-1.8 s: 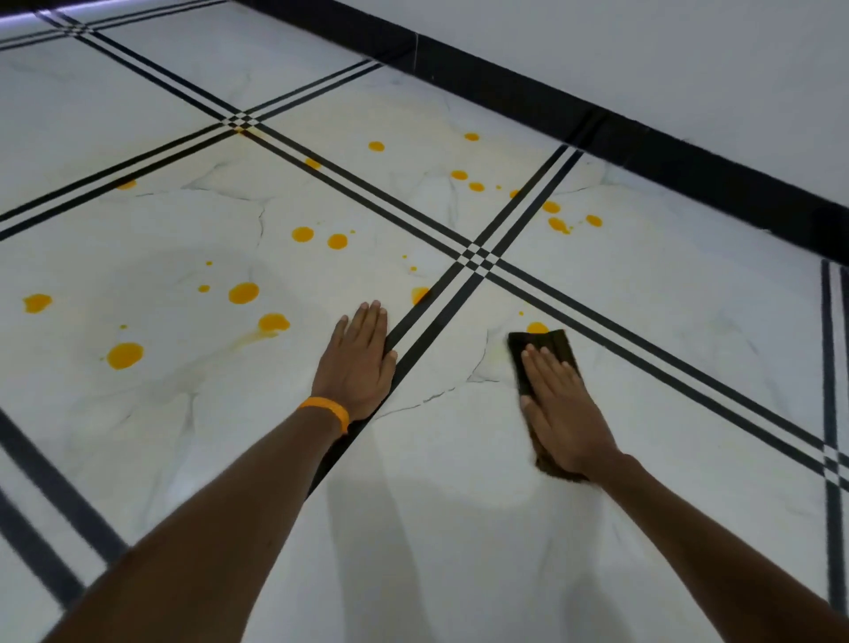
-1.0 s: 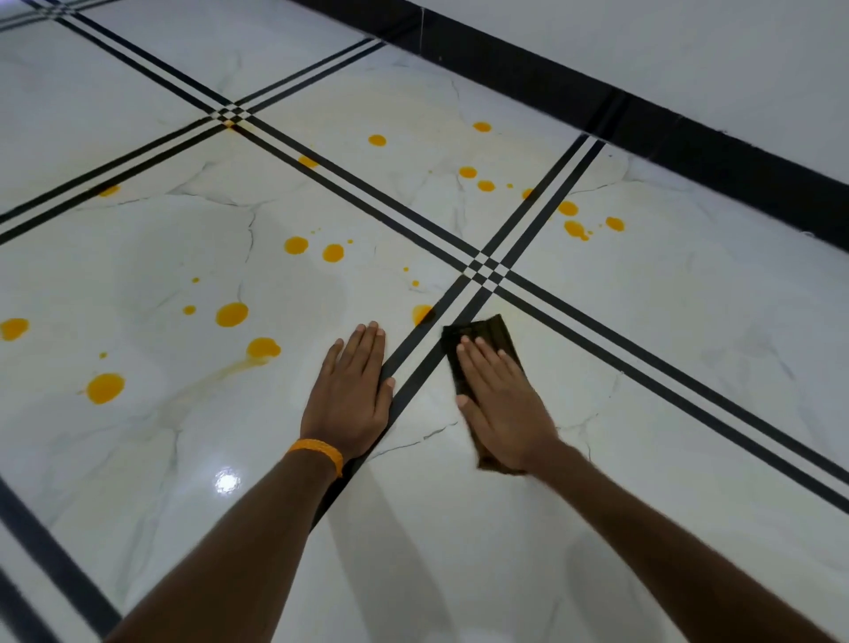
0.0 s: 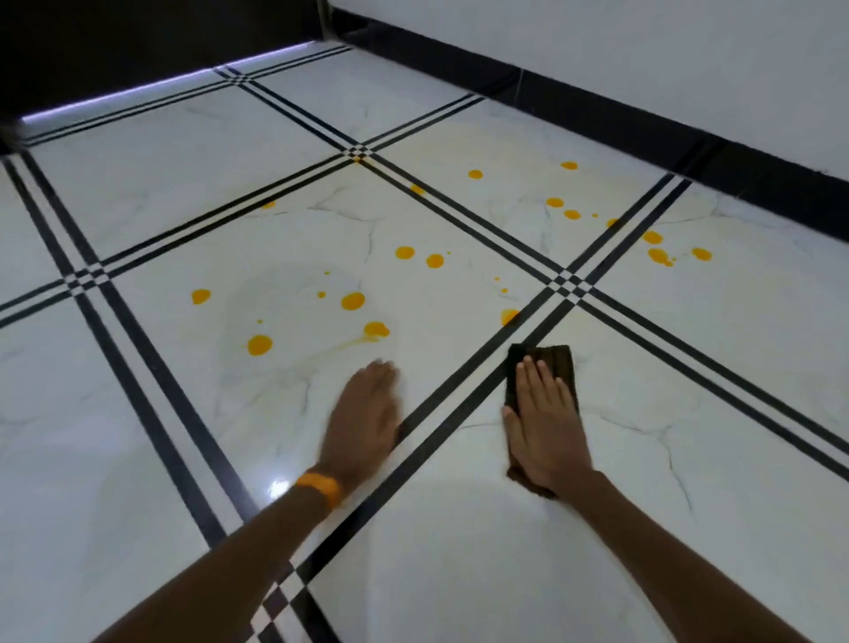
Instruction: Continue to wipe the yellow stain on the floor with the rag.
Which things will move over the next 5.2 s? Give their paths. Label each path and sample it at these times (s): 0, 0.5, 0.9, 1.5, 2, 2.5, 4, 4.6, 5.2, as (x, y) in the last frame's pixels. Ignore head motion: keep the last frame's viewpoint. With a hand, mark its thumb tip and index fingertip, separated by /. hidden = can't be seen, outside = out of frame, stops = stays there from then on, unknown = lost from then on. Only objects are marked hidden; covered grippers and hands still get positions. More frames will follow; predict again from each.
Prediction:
dark brown checked rag: (541, 416) (443, 356) (420, 365) (381, 323) (296, 330) (276, 350) (258, 289) (248, 283) (210, 343)
left hand: (391, 400)/(392, 373) (241, 388)/(195, 360) (237, 392)/(193, 364) (170, 367)/(140, 344) (173, 364)/(144, 337) (175, 366)/(145, 339) (137, 357)/(111, 331) (128, 361)/(107, 333) (127, 359)/(109, 331)
right hand: (511, 403)/(525, 367) (412, 348)/(434, 317) (388, 357)/(407, 323) (348, 313)/(375, 286) (269, 330)/(283, 299) (247, 354)/(252, 319) (220, 285)/(241, 260) (212, 279)/(231, 253) (179, 350)/(188, 313)

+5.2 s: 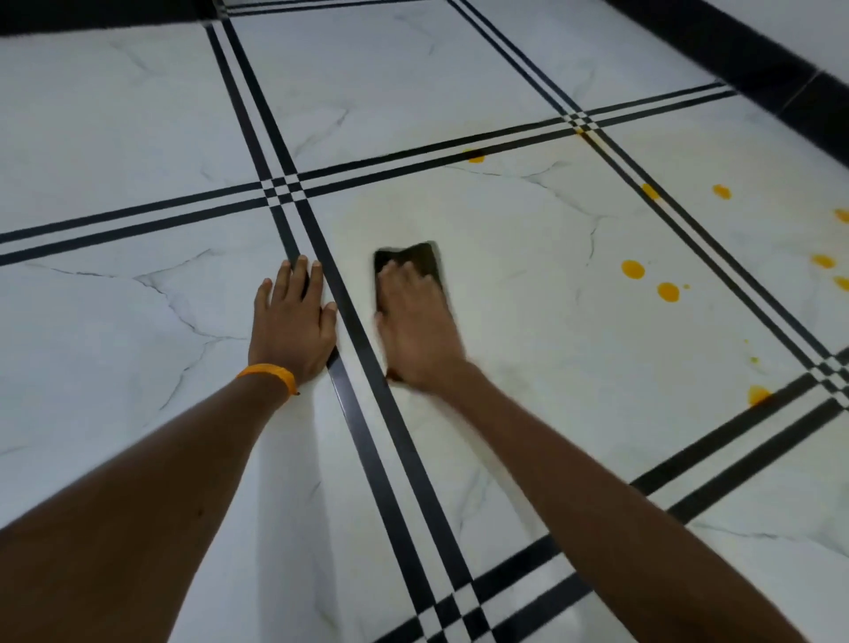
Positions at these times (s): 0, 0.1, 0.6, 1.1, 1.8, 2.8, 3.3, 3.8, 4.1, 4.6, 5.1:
dark brown checked rag: (413, 314) (429, 387) (640, 436) (772, 401) (679, 348) (624, 329) (657, 341) (681, 315) (596, 311) (560, 254) (529, 165)
left hand: (327, 303)/(314, 264) (326, 302)/(311, 265) (433, 333)/(414, 288) (543, 333)/(518, 289) (546, 329)/(525, 283) (546, 327)/(525, 281) (546, 330)/(525, 286) (541, 313)/(514, 285) (478, 240)/(447, 209) (470, 232)/(451, 201) (467, 226)/(448, 194)
right hand: (384, 313)/(397, 271) (399, 391)/(399, 339) (609, 425)/(617, 378) (746, 375)/(768, 351) (653, 350)/(648, 310) (600, 331)/(595, 291) (632, 345)/(623, 306) (656, 306)/(654, 274) (577, 303)/(579, 270) (536, 254)/(532, 225) (507, 161)/(506, 140)

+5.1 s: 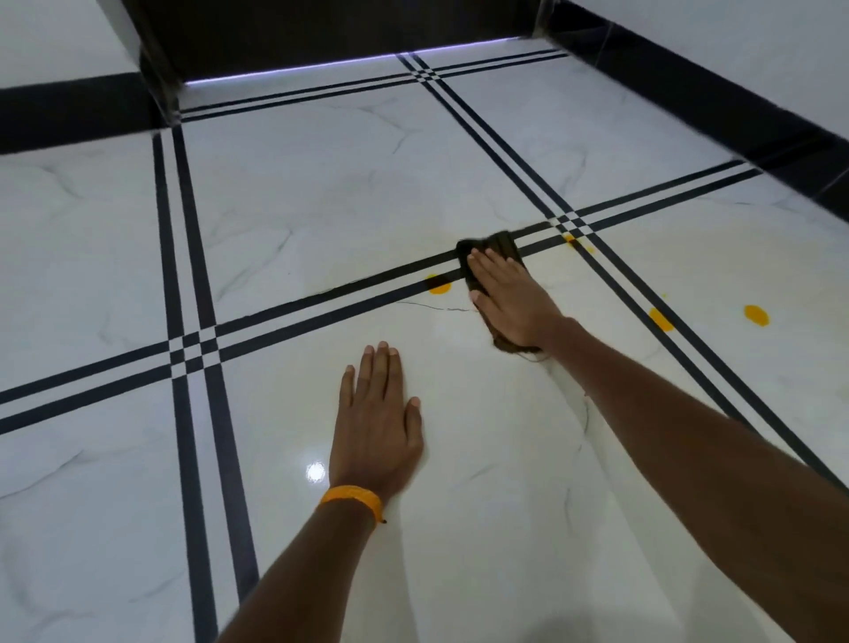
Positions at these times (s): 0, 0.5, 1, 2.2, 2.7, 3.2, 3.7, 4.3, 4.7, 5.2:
dark brown checked rag: (501, 292) (455, 322) (468, 351) (635, 417) (697, 440) (746, 514) outside outside outside outside
left hand: (412, 397)/(392, 348) (412, 396)/(392, 348) (413, 394)/(394, 346) (402, 397)/(385, 355) (539, 390)/(518, 344) (541, 388)/(520, 343) (756, 498)/(731, 433) (775, 506)/(755, 443) (789, 511)/(760, 445) outside/(836, 432)
right hand: (473, 291)/(474, 260) (434, 332)/(419, 296) (441, 362)/(432, 321) (603, 402)/(618, 363) (669, 430)/(672, 379) (715, 517)/(709, 456) outside outside outside outside

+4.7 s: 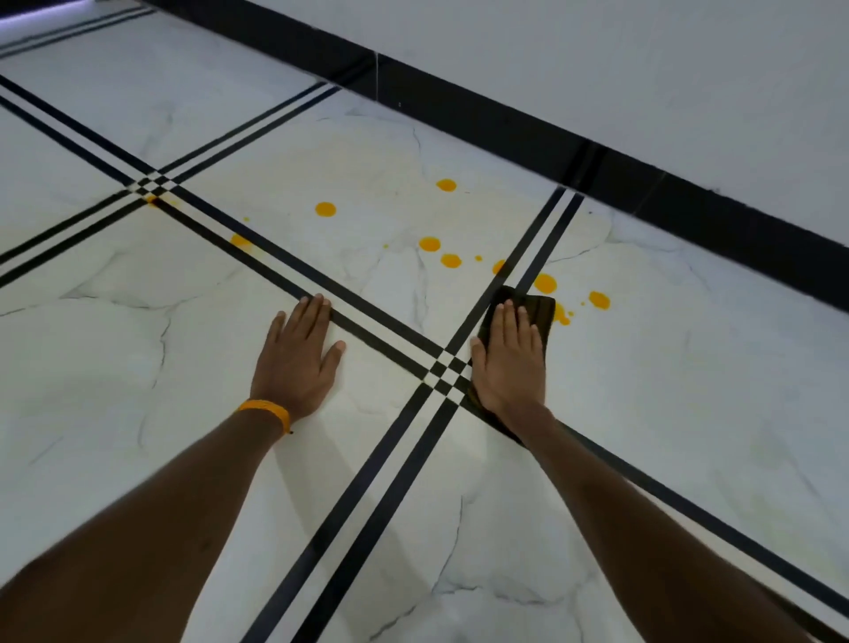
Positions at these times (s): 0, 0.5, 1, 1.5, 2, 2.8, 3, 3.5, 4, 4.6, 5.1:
dark brown checked rag: (512, 358) (556, 342) (554, 328) (575, 311) (592, 294) (479, 305) (524, 292) (500, 270) (428, 242) (387, 281) (468, 227)
left hand: (338, 340)/(322, 302) (406, 305)/(379, 268) (414, 301)/(390, 262) (415, 302)/(392, 264) (415, 300)/(392, 263) (414, 296)/(392, 260) (417, 298)/(394, 262) (315, 294)/(289, 262) (309, 294)/(287, 260) (310, 296)/(288, 265) (311, 293)/(290, 258)
right hand: (480, 336)/(503, 307) (529, 327)/(547, 296) (530, 321)/(539, 288) (552, 294)/(572, 273) (570, 275)/(589, 254) (459, 299)/(466, 267) (499, 276)/(518, 251) (476, 250)/(502, 231) (403, 225)/(428, 206) (363, 280)/(372, 248) (442, 213)/(463, 194)

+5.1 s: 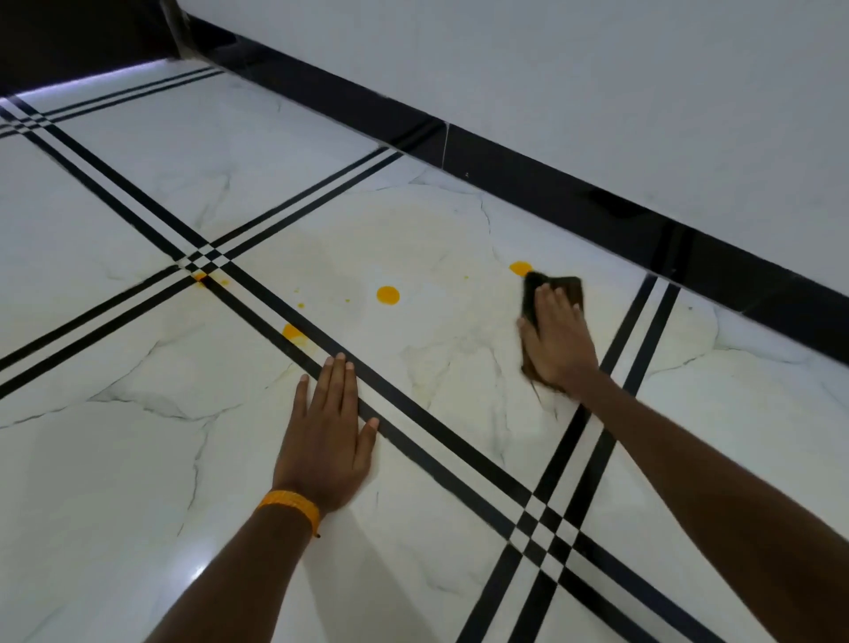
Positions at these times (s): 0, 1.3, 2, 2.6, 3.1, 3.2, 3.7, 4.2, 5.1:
dark brown checked rag: (552, 333) (450, 380) (475, 461) (407, 459) (431, 322) (426, 304) (380, 320) (359, 323) (360, 346)
left hand: (374, 418)/(351, 369) (377, 417)/(353, 368) (291, 433)/(261, 394) (202, 452)/(165, 402) (199, 440)/(164, 392) (199, 440)/(165, 393) (200, 439)/(169, 393) (200, 438)/(168, 391) (111, 408)/(79, 368)
right hand: (523, 317)/(544, 292) (428, 380)/(434, 340) (439, 457)/(448, 400) (370, 464)/(380, 405) (399, 309)/(424, 280) (396, 289)/(430, 268) (345, 310)/(366, 279) (321, 319)/(344, 285) (319, 342)/(339, 302)

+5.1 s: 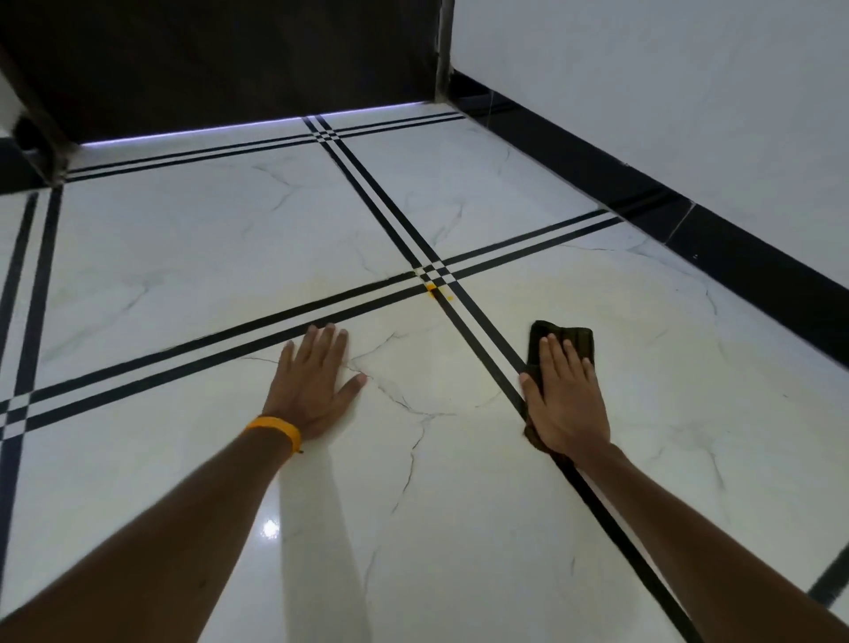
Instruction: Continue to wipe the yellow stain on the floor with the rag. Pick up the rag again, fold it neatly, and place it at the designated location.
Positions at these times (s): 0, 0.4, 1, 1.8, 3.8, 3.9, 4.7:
dark brown checked rag: (561, 388) (495, 303) (384, 326) (413, 315) (455, 512) (457, 514) (503, 505)
right hand: (527, 372)/(547, 340) (472, 284)/(500, 270) (361, 325)/(365, 295) (390, 313)/(394, 282) (479, 529)/(488, 526) (478, 531)/(488, 528) (509, 393)/(530, 403)

